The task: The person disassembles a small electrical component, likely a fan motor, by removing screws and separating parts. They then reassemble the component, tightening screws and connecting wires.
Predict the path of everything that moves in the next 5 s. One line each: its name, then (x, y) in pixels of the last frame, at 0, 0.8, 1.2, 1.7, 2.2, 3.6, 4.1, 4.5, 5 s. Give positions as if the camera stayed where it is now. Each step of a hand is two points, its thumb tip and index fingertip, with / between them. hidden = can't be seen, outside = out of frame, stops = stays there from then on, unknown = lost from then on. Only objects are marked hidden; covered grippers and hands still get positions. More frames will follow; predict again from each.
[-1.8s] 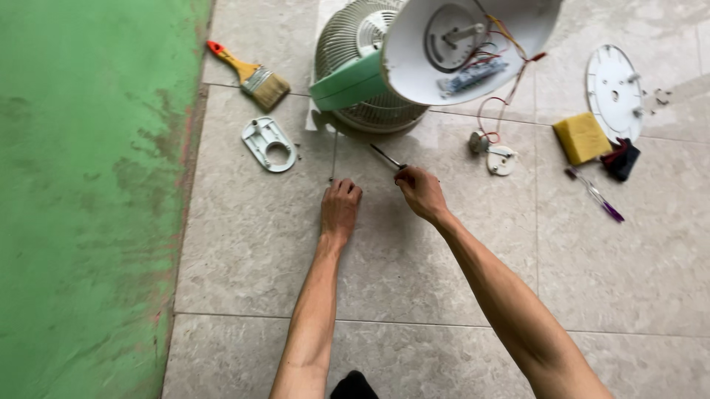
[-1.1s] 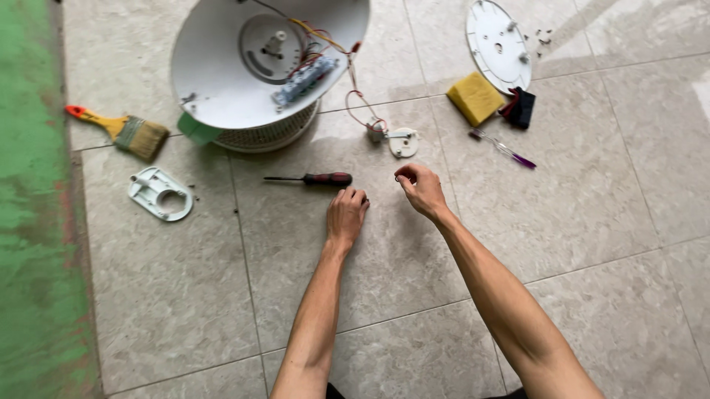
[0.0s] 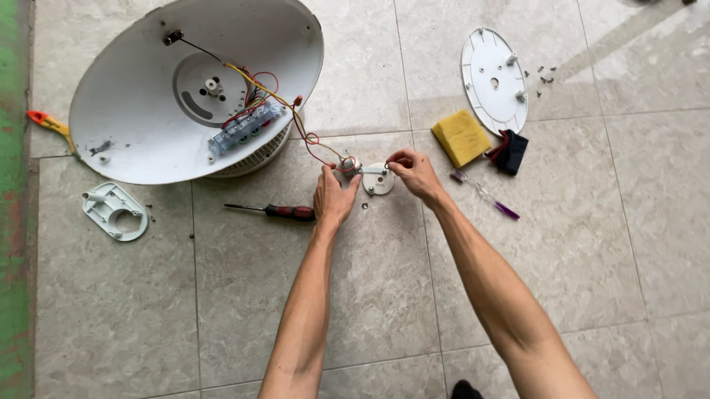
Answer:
small round metal motor with wires: (349, 166) (336, 181) (336, 189) (337, 191) (339, 191) stops
left hand: (359, 177)/(332, 166) (336, 184)/(336, 187) (335, 192)/(334, 193) (335, 192)/(335, 195) (337, 193)/(330, 194) (342, 204)/(334, 211) (349, 208)/(334, 206) (345, 204)/(326, 202) (349, 205)/(333, 206)
right hand: (389, 164)/(387, 163) (369, 213)/(370, 202) (365, 209)/(363, 202) (364, 206)/(366, 201) (368, 203)/(363, 194) (363, 201)/(364, 190) (361, 198)/(360, 189) (364, 195)/(363, 190) (367, 197)/(366, 191)

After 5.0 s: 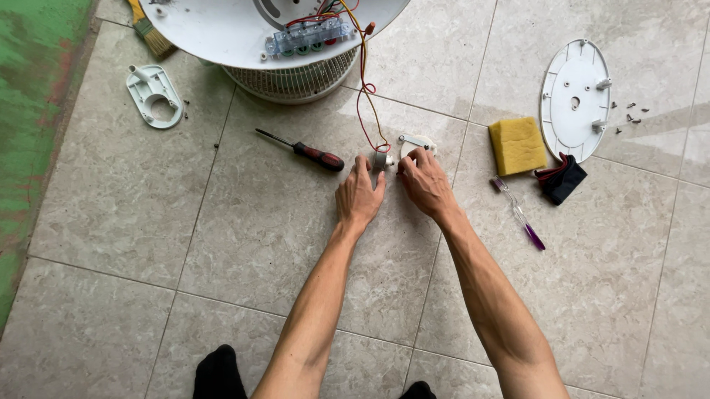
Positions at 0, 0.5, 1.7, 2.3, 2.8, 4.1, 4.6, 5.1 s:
small round metal motor with wires: (380, 162) (384, 155) (413, 153) (413, 155) (412, 155) (385, 135) (385, 135) (395, 144)
white plastic disc with metal link arm: (418, 146) (418, 146) (418, 146) (418, 146) (418, 146) (418, 146) (418, 156) (428, 172)
left hand: (383, 173)/(367, 168) (389, 158)/(380, 161) (409, 155)/(420, 162) (409, 158)/(418, 163) (408, 157)/(418, 162) (381, 137)/(386, 142) (378, 136)/(389, 141) (386, 144)/(397, 151)
right hand: (404, 172)/(405, 165) (411, 156)/(416, 151) (427, 155)/(426, 150) (425, 154)/(424, 151) (427, 151)/(424, 149) (408, 144)/(414, 134) (411, 145)/(415, 137) (431, 154)/(437, 146)

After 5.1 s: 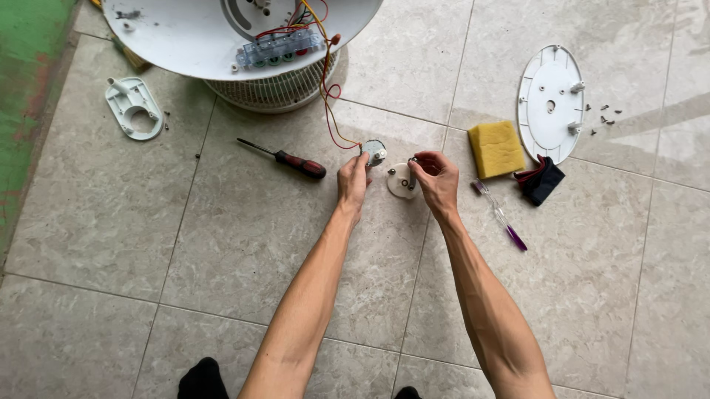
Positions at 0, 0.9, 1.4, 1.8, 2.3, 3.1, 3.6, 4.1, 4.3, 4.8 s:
small round metal motor with wires: (374, 153) (386, 159) (381, 158) (384, 160) (386, 157) (384, 154) (384, 155) (387, 156) (389, 158) (395, 159)
white plastic disc with metal link arm: (404, 181) (391, 175) (385, 175) (389, 176) (390, 175) (391, 169) (391, 171) (392, 172) (394, 174) (397, 178)
left hand: (365, 153)/(377, 160) (374, 160)/(390, 164) (367, 158)/(383, 162) (371, 160)/(387, 164) (375, 157)/(390, 162) (372, 154)/(387, 156) (373, 155)/(387, 159) (376, 158)/(390, 162) (377, 158)/(392, 163) (384, 158)/(398, 167)
right hand: (410, 163)/(415, 155) (430, 162)/(433, 154) (422, 172)/(423, 161) (426, 174)/(426, 160) (435, 167)/(432, 158) (438, 169)/(435, 158) (442, 171)/(441, 164) (439, 171)/(439, 168) stops

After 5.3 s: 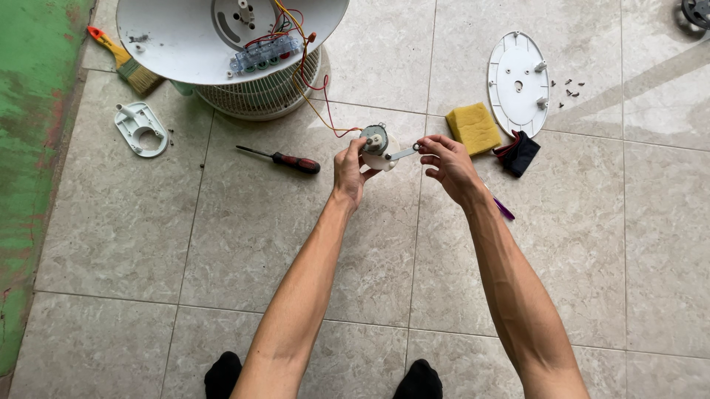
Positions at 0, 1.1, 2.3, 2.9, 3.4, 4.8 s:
small round metal motor with wires: (374, 140) (389, 131) (381, 134) (386, 135) (386, 138) (360, 139)
white plastic disc with metal link arm: (380, 156) (398, 149) (397, 174) (397, 178) (398, 179) (405, 169)
small black ring washer: (416, 146) (430, 130) (401, 134) (394, 138) (392, 139) (404, 132)
left hand: (362, 139)/(378, 143) (379, 134)/(393, 138) (378, 142)/(384, 141) (382, 140)/(389, 140) (381, 138)/(390, 143) (351, 140)/(363, 143)
right hand: (426, 140)/(420, 145) (421, 140)/(419, 146) (407, 148)/(405, 152) (402, 150)/(401, 154) (400, 153)/(401, 157) (411, 143)/(409, 149)

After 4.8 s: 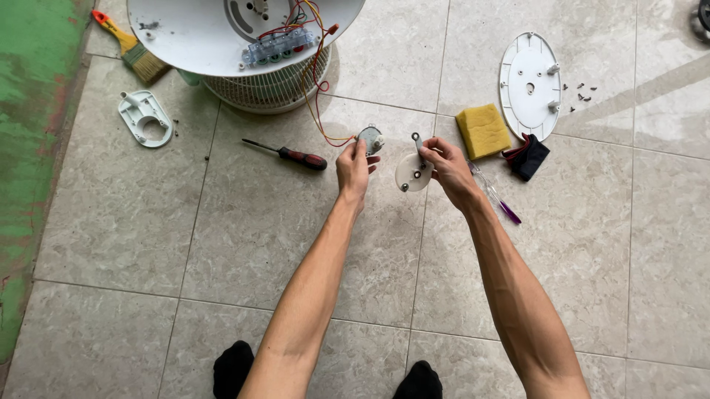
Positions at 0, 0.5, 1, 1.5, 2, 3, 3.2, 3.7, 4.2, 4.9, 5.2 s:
small round metal motor with wires: (369, 141) (347, 150) (354, 150) (330, 153) (325, 169) hidden hidden (348, 170) (348, 170) (342, 169) (337, 167)
white plastic disc with metal link arm: (414, 173) (419, 178) (424, 183) (422, 187) (425, 187) (430, 188) (430, 188) (430, 188) (447, 192) (412, 197) (385, 189)
small black ring washer: (415, 136) (419, 146) (425, 155) (424, 162) (426, 162) (430, 163) (430, 163) (430, 163) (453, 168) (420, 172) (389, 163)
left hand: (361, 141)/(372, 145) (342, 149)/(343, 149) (351, 146)/(348, 149) (327, 150)/(323, 151) (320, 166)/(316, 162) (344, 159)/(339, 166) (369, 158)/(364, 165) (397, 194)/(397, 176) (392, 187)/(396, 176) (350, 180)/(344, 185) (348, 169)/(331, 162)
right hand: (422, 148)/(419, 154) (424, 156)/(424, 155) (432, 164)/(433, 162) (429, 170)/(433, 166) (397, 161)/(399, 155) (454, 177)/(455, 171) (458, 185)/(462, 179) (431, 188)/(451, 175) (448, 187)/(462, 181) (415, 191)/(427, 186) (390, 180)/(395, 174)

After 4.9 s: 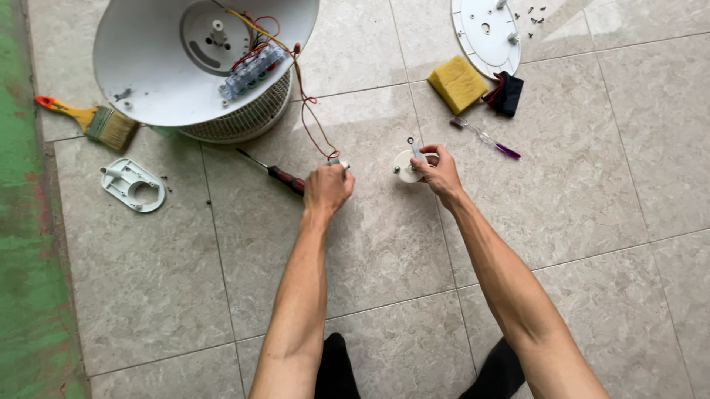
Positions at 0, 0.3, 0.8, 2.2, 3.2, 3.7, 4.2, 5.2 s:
small round metal motor with wires: (336, 165) (329, 165) (360, 146) (391, 122) (392, 121) (393, 121) (400, 122) (407, 119)
white plastic disc with metal link arm: (410, 166) (383, 169) (400, 161) (415, 154) (414, 155) (415, 155) (431, 151) (433, 149)
small black ring washer: (410, 140) (378, 143) (384, 134) hidden hidden hidden hidden hidden
left hand: (348, 172)/(343, 180) (342, 163)/(321, 163) (356, 140)/(363, 147) (395, 122)/(396, 129) (396, 123)/(397, 128) (389, 118)/(398, 127) (394, 120)/(402, 127) (401, 121)/(410, 124)
right hand: (413, 160)/(420, 150) (386, 158)/(387, 150) (399, 146)/(395, 141) (413, 138)/(412, 131) (413, 140)/(411, 133) (413, 140)/(412, 134) (428, 133)/(419, 129) (432, 132)/(425, 123)

